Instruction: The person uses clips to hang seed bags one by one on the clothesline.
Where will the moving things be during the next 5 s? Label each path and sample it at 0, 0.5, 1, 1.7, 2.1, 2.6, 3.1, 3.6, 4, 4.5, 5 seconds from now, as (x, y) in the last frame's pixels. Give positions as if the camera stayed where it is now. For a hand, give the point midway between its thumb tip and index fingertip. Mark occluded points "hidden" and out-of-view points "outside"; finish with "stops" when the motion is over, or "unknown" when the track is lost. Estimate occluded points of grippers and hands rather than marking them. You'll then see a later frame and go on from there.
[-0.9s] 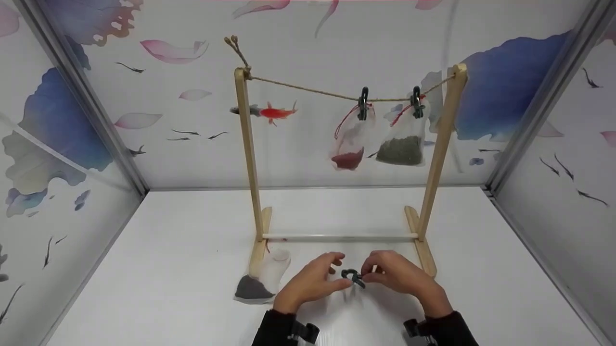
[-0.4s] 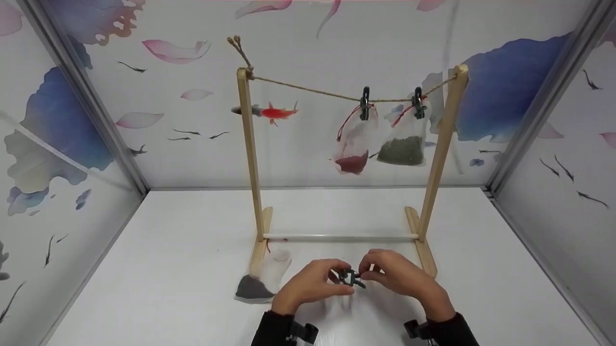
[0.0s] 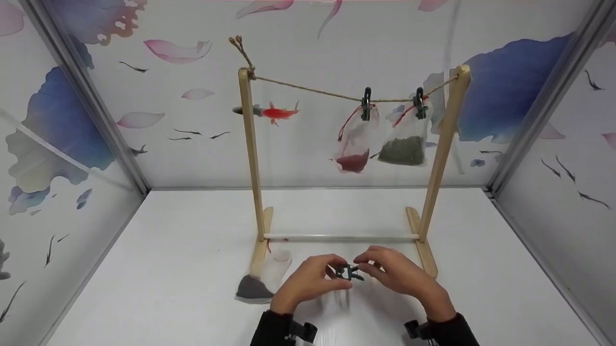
dark green plastic clip: (346, 272) (343, 260) (345, 259) (344, 258) (345, 258) (346, 257) (349, 250) (352, 247) (352, 247) stops
left hand: (355, 274) (349, 261) (351, 259) (350, 258) (350, 258) (351, 258) (340, 252) (307, 248) (287, 253) (279, 261) (280, 263)
right hand: (360, 267) (356, 262) (357, 260) (357, 258) (358, 258) (357, 258) (361, 252) stops

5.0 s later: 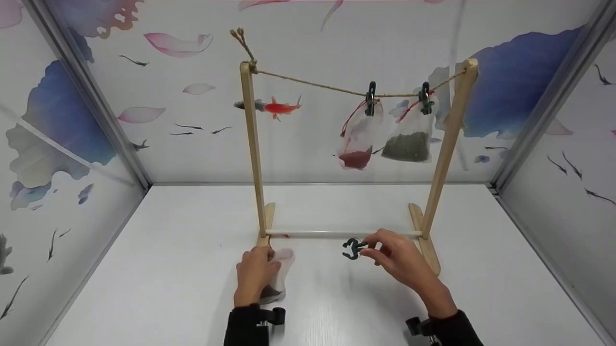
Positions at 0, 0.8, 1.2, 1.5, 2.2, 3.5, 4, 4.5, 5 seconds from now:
dark green plastic clip: (354, 249) (353, 249) (353, 248) (354, 247) (364, 229) (321, 81) (316, 84) (311, 90) (305, 93)
white mesh bag of black seeds: (278, 275) (284, 266) (294, 250) (302, 245) (323, 223) (305, 126) (305, 121) (306, 124) (301, 127)
left hand: (282, 259) (290, 246) (295, 237) (298, 233) (300, 213) (299, 113) stops
right hand: (366, 251) (365, 252) (366, 252) (366, 251) (378, 234) (336, 83) (331, 84) (322, 90) (318, 94)

